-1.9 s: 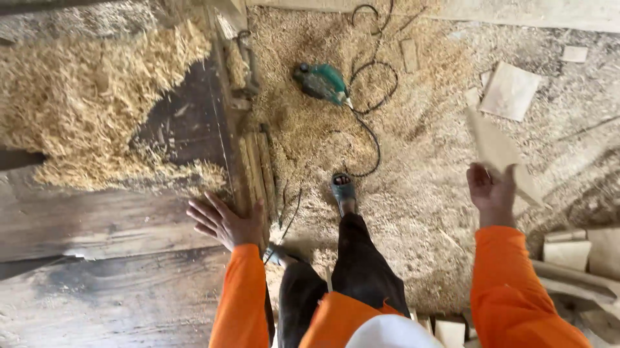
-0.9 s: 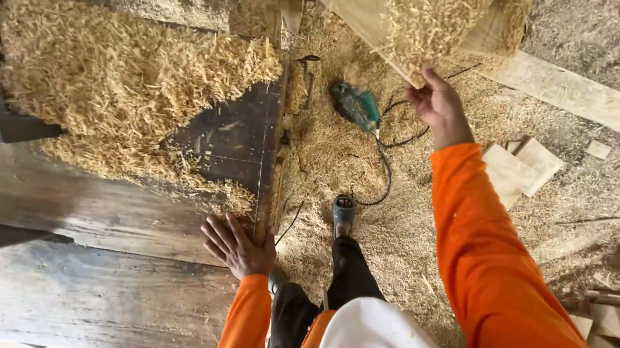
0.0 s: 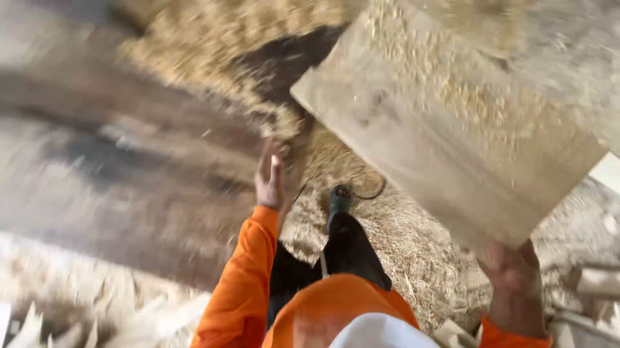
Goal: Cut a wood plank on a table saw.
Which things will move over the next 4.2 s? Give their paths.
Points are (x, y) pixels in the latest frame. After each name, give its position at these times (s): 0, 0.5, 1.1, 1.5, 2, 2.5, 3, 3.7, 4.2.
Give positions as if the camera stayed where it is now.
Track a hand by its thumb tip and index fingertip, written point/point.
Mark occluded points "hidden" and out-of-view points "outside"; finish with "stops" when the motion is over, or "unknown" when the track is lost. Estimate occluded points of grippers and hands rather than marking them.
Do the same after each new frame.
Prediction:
wide pale wood plank with pencil lines: (450, 126) (245, 253) (200, 247) (177, 241) (168, 240) (166, 238) (163, 236) stops
left hand: (273, 162)/(266, 141) (209, 331)/(210, 313) (215, 311)/(225, 311) (185, 301)/(196, 303) (172, 297)/(181, 298) (168, 293)/(178, 295) (166, 291)/(175, 290) (161, 291)/(164, 287) (159, 290)/(164, 286)
right hand: (493, 248)/(497, 218) (319, 223)/(318, 229) (243, 238)/(256, 243) (218, 228)/(230, 236) (205, 223)/(218, 233) (199, 219)/(211, 228) (195, 216)/(208, 224) (190, 222)/(202, 229) (189, 221)/(202, 228)

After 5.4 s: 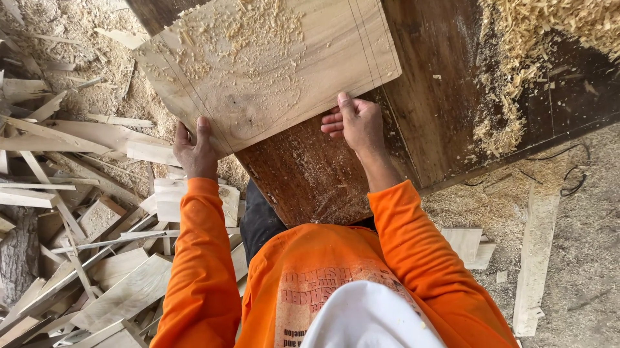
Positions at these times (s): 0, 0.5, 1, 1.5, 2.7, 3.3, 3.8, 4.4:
wide pale wood plank with pencil lines: (268, 64) (267, 63) (266, 60) (262, 57) (256, 43) (254, 34) (253, 30) (249, 24)
left hand: (203, 119)/(192, 110) (200, 117)/(192, 108) (200, 113)/(192, 105) (198, 112)/(191, 103) (192, 98)/(184, 89) (189, 91)/(183, 84) (188, 87)/(182, 79) (185, 82)/(179, 74)
right hand: (343, 93)/(333, 104) (342, 88)/(331, 106) (342, 84)/(331, 101) (329, 84)/(320, 105) (327, 68)/(318, 90) (326, 60)/(316, 82) (325, 56)/(316, 78) (323, 49)/(314, 73)

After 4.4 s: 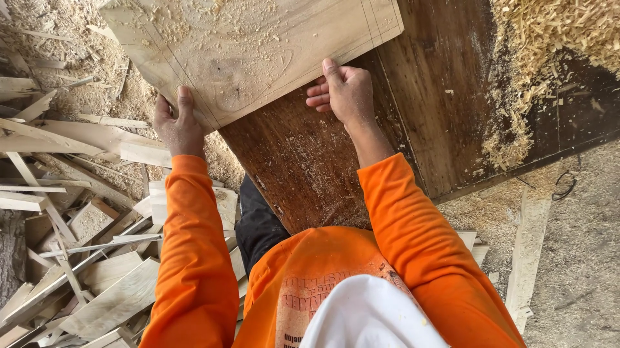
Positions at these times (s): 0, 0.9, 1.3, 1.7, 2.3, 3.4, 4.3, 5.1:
wide pale wood plank with pencil lines: (252, 30) (246, 23) (243, 19) (239, 16) (238, 13) (235, 6) outside outside
left hand: (183, 88)/(176, 79) (177, 79)/(173, 72) (174, 75)/(171, 68) (172, 73)/(167, 65) (167, 70)/(163, 62) (161, 58)/(160, 52) (158, 51)/(156, 46) (159, 42)/(158, 38)
right hand: (328, 58)/(318, 82) (325, 47)/(315, 71) (323, 43)/(314, 68) (322, 40)/(312, 63) (320, 35)/(311, 61) (319, 18)/(310, 47) (314, 7)/(304, 37) outside/(306, 24)

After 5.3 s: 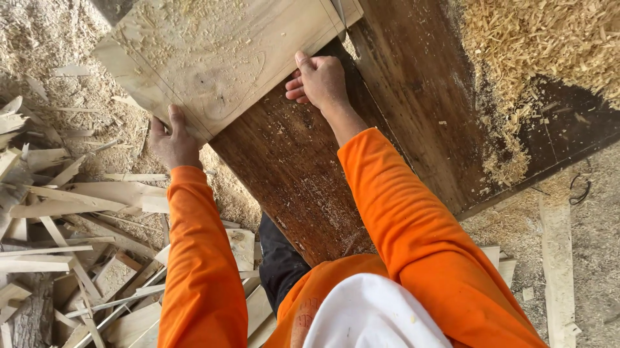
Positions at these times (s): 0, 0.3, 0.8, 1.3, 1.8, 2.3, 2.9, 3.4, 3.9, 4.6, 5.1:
wide pale wood plank with pencil lines: (226, 43) (224, 41) (231, 44) (228, 39) (244, 120) (252, 138) (273, 158) (284, 141) (341, 211) (327, 153) (311, 141)
narrow pale wood end strip: hidden hidden hidden outside outside (367, 23) (596, 182) hidden hidden hidden hidden
left hand: (171, 107)/(168, 101) (174, 109)/(173, 104) (174, 108)/(172, 101) (174, 107)/(174, 103) (198, 189)/(191, 179) (205, 199)/(192, 188) (203, 187)/(167, 181) (197, 185)/(217, 179) unknown
right hand: (299, 52)/(294, 73) (305, 58)/(298, 79) (304, 54)/(299, 74) (303, 48)/(297, 69) (409, 33)/(406, 46) (377, 15)/(381, 15) (582, 194)/(567, 179) (303, 308)/(298, 251) (340, 267)/(339, 250) (431, 199)/(446, 185) (410, 160)/(418, 140)

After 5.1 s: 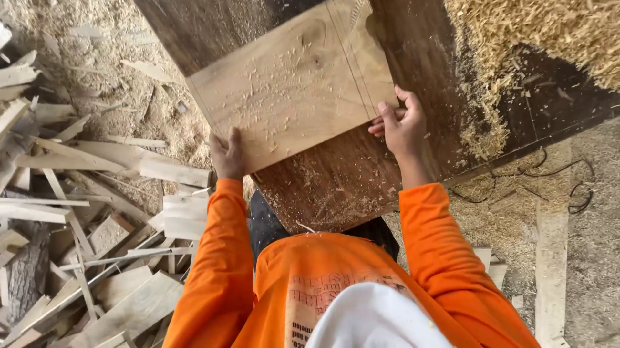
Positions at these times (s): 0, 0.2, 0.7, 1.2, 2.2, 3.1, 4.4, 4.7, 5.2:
wide pale wood plank with pencil lines: (293, 85) (289, 79) (288, 75) (285, 71) (282, 65) (279, 64) (278, 58) (281, 65) (276, 57)
left hand: (236, 132)/(226, 130) (233, 126)/(222, 131) (229, 118)/(208, 111) (229, 114)/(204, 107) (228, 109)/(202, 103) (224, 106)/(198, 98) (226, 105)/(196, 100) (229, 109)/(199, 104) (223, 102)/(192, 98)
right hand: (382, 104)/(393, 88) (381, 94)/(392, 78) (379, 85)/(390, 69) (379, 78)/(389, 62) (378, 72)/(389, 57) (375, 69)/(387, 52) (376, 65)/(387, 47) (377, 68)/(388, 51) (374, 59)/(386, 41)

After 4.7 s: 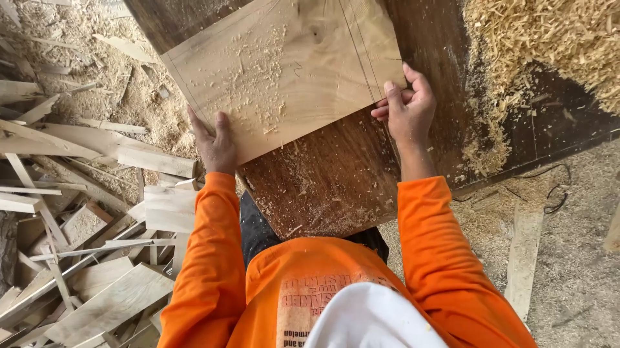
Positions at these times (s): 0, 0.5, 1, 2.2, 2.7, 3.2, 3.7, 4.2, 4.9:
wide pale wood plank with pencil lines: (284, 68) (279, 57) (275, 51) (268, 34) (266, 32) (264, 23) (262, 17) (258, 8) outside
left hand: (222, 111)/(187, 102) (215, 102)/(180, 94) (213, 97)/(176, 88) (221, 82)/(163, 70) (218, 79)/(163, 68) (217, 72)/(162, 61) (214, 62)/(159, 51) (209, 50)/(153, 39) (205, 36)/(147, 24)
right hand: (389, 80)/(402, 61) (386, 70)/(400, 51) (385, 63)/(399, 44) (381, 44)/(395, 24) (375, 57)/(385, 64) (321, 66)/(313, 83) (320, 55)/(310, 72) (317, 43)/(308, 65) (315, 28)/(306, 50)

